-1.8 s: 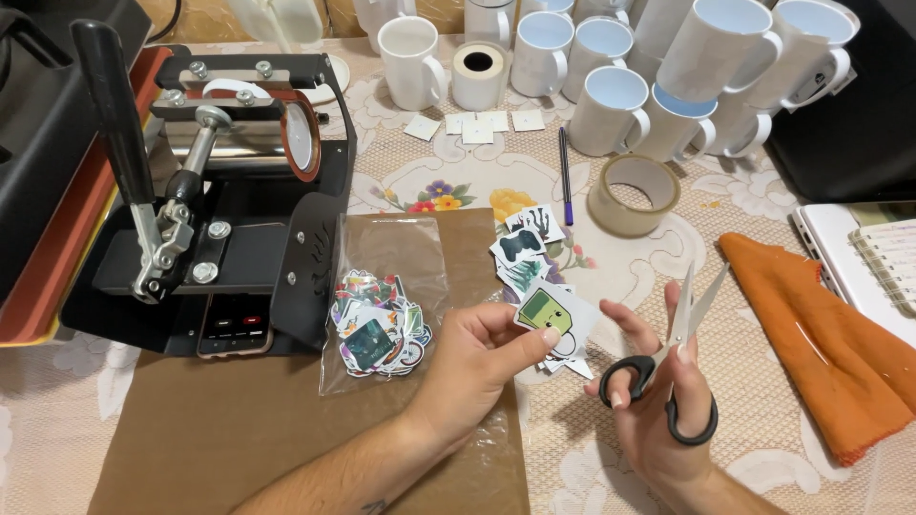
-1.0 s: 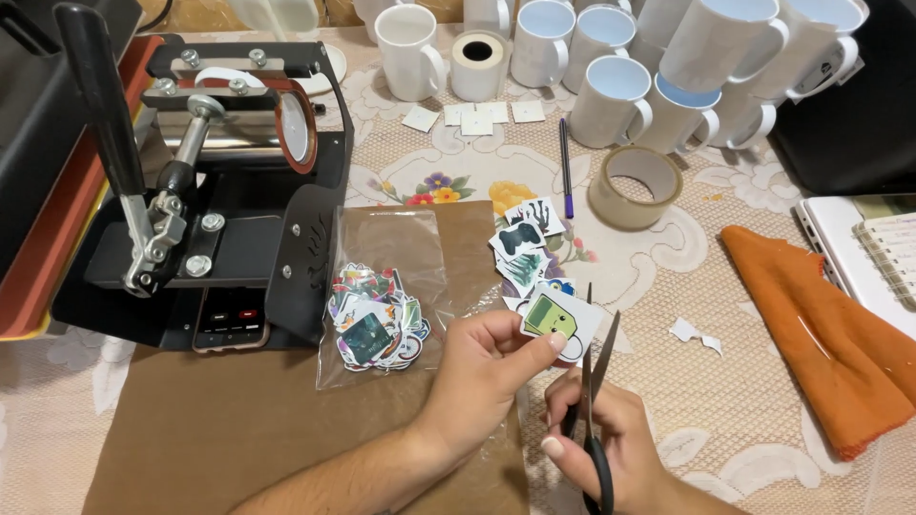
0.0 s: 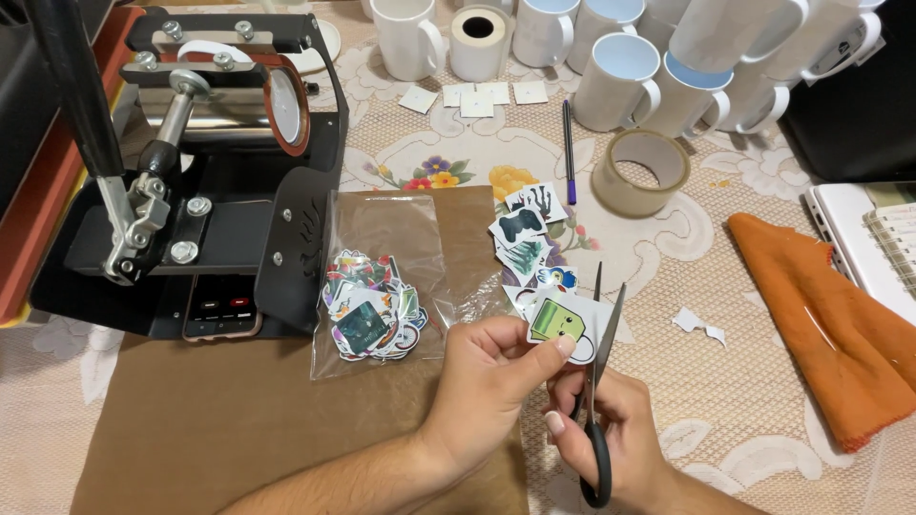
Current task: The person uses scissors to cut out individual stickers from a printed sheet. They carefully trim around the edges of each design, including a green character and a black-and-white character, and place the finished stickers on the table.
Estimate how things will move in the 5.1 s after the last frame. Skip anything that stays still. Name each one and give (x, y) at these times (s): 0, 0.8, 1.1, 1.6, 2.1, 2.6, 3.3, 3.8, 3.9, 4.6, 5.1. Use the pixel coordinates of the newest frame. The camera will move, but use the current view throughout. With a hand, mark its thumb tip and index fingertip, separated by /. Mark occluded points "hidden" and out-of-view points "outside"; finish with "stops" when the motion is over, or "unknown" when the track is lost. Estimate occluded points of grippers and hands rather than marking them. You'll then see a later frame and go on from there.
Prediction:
black-handled scissors: (591, 386) (597, 390) (595, 391) (585, 397) (580, 402) (575, 404) (577, 403) (580, 400) (583, 398) (587, 393) (590, 390)
green character sticker: (564, 323) (571, 332) (568, 333) (560, 341) (556, 346) (553, 349) (554, 349) (557, 349) stops
left hand: (571, 341)/(545, 374) (580, 353)/(570, 372) (574, 354)/(559, 367) (567, 360)/(544, 373) (558, 366)/(529, 376) (557, 369)/(525, 380) (559, 369)/(533, 379) (561, 371)/(549, 374) (560, 370)/(546, 376) (575, 377)/(570, 387) (568, 370)/(572, 367)
right hand: (549, 416)/(568, 423) (553, 420)/(569, 430) (552, 421)/(571, 431) (547, 432)/(564, 439) (544, 438)/(565, 441) (539, 440)/(561, 443) (541, 435)/(567, 444) (544, 435)/(568, 444) (546, 432)/(568, 441) (547, 425)/(570, 436) (549, 422)/(571, 436)

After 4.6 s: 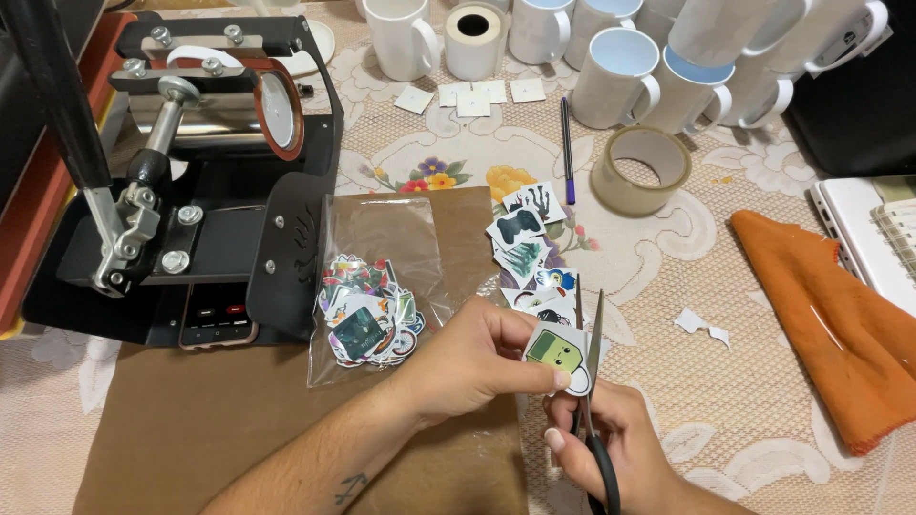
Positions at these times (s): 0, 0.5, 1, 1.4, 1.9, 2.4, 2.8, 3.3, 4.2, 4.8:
left hand: (572, 384)/(568, 394) (566, 375)/(570, 372) (577, 359)/(575, 367) (584, 355)/(571, 390) (583, 356)/(572, 392) (580, 351)/(552, 381) (570, 340)/(554, 365) (565, 335)/(560, 351) (574, 354)/(571, 358) (574, 356)/(573, 359)

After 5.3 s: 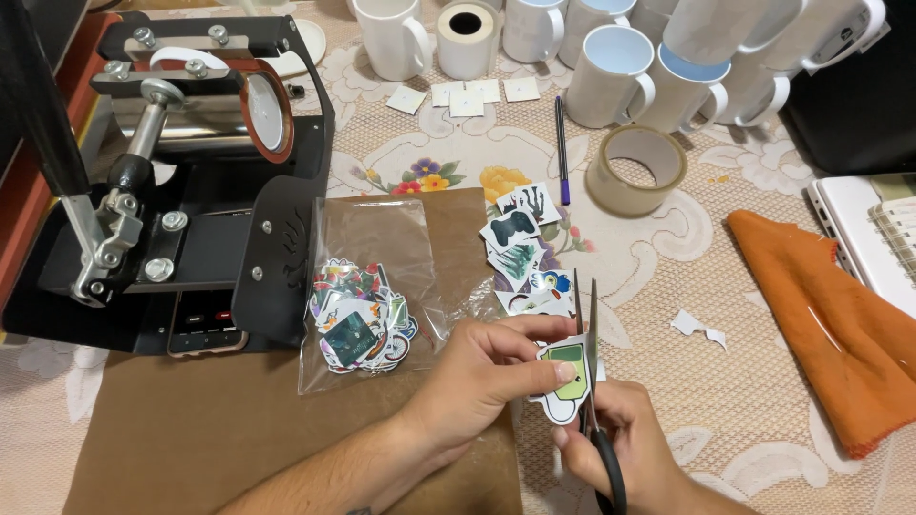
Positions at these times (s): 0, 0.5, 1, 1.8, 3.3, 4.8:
green character sticker: (565, 376) (567, 379) (568, 383) (547, 345) (543, 352) (546, 360)
left hand: (572, 375)/(563, 376) (572, 378)/(559, 385) (574, 380)/(561, 387) (555, 345)/(546, 357) (561, 354)/(537, 379) (566, 362)/(555, 370)

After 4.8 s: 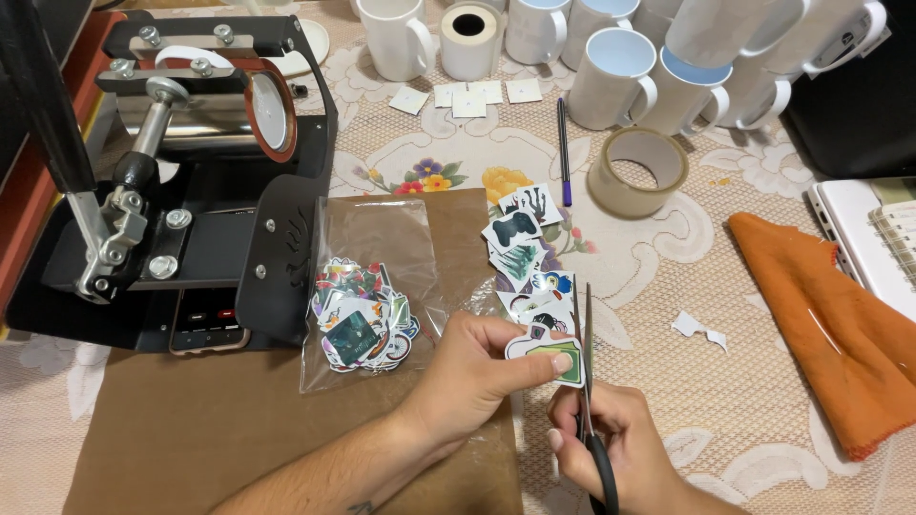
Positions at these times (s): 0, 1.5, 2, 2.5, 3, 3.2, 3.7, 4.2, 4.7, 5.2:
black-handled scissors: (585, 396) (658, 339) (801, 305) (798, 293) (636, 406) (627, 391) (639, 353) (545, 377) (638, 296) (693, 294)
green character sticker: (550, 359) (552, 364) (505, 412) (487, 456) (508, 455) (508, 449) (535, 405) (470, 436) (426, 421) (425, 414)
long white paper offcut: hidden hidden (713, 326) (738, 331) stops
left hand: (569, 362)/(558, 369) (572, 362)/(581, 348) (540, 390)/(551, 366) (518, 410)/(526, 398) (528, 397)/(525, 423) (529, 405)/(528, 412) (523, 476)/outside outside (455, 493)/(457, 436) (494, 409)/(518, 390)
right hand: (548, 432)/(572, 446) (598, 349)/(613, 344) (744, 313)/(752, 307) (763, 316)/(761, 305) (584, 446)/(604, 442) (569, 422)/(591, 417) (576, 380)/(613, 381) (504, 406)/(524, 400) (591, 319)/(604, 314) (642, 299)/(658, 304)

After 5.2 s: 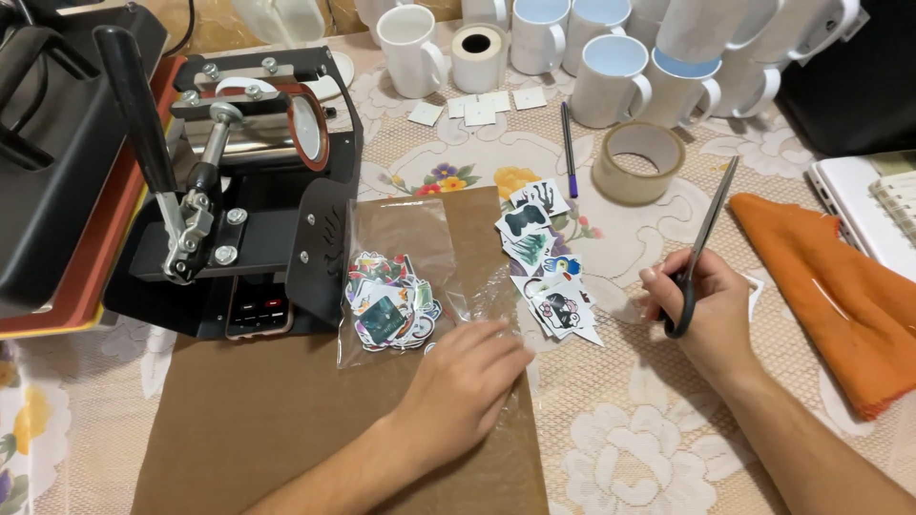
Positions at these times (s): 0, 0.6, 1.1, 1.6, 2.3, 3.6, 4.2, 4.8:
black-handled scissors: (691, 265) (678, 269) (678, 288) (677, 304) (683, 312) (694, 324) (651, 382) (607, 370)
black-and-white character sticker: (560, 310) (572, 303) (591, 292) (611, 307) (616, 311) (617, 313) (620, 332) (565, 335)
left hand: (509, 375)/(530, 356) (556, 297)/(560, 279) (568, 283)/(568, 274) (597, 301)/(595, 299) (600, 305)/(599, 294) (626, 314)/(626, 312) (636, 331)/(615, 354) (583, 330)/(569, 365)
right hand: (644, 273)/(660, 277) (638, 280)/(647, 274) (633, 294)/(652, 290) (626, 310)/(650, 306) (632, 325)/(657, 318) (638, 334)/(663, 329) (602, 397)/(625, 406) (556, 386)/(575, 397)

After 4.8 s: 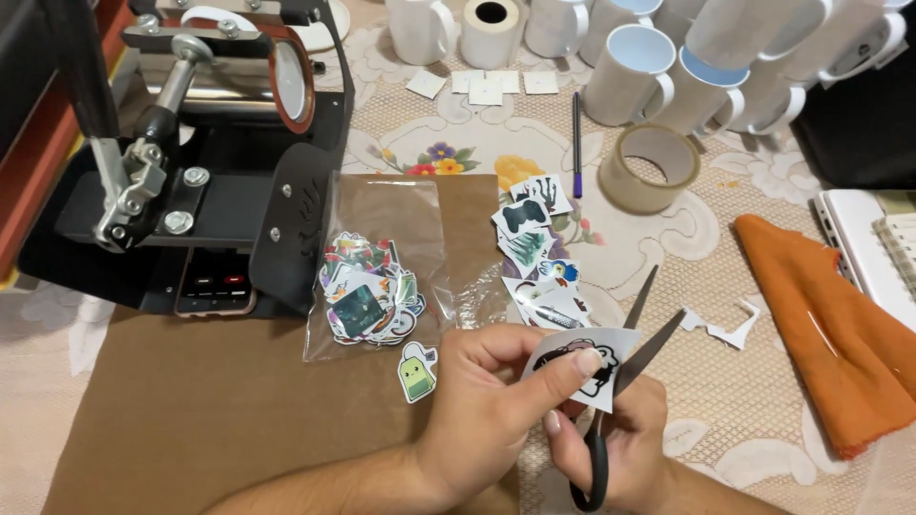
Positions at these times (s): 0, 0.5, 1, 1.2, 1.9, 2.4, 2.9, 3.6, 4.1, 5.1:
black-handled scissors: (608, 398) (605, 394) (598, 388) (596, 391) (581, 398) (588, 394) (591, 390) (614, 384) (608, 377) (585, 385)
black-and-white character sticker: (581, 368) (583, 364) (574, 357) (569, 357) (549, 362) (557, 361) (557, 360) (575, 349) (568, 340) (547, 338)
left hand: (593, 357)/(573, 393) (593, 356)/(576, 390) (588, 352)/(581, 357) (585, 354)/(566, 366) (565, 365)/(544, 366) (572, 360)/(553, 366) (574, 364)/(564, 362) (592, 349)/(574, 389) (587, 341)/(585, 370) (570, 345)/(563, 379)
right hand: (551, 411)/(569, 423) (549, 405)/(563, 411) (548, 407)/(563, 410) (549, 411)/(568, 420) (536, 425)/(555, 430) (543, 416)/(570, 424) (546, 417)/(571, 429) (558, 414)/(575, 426) (556, 409)/(580, 415) (540, 419)/(572, 431)

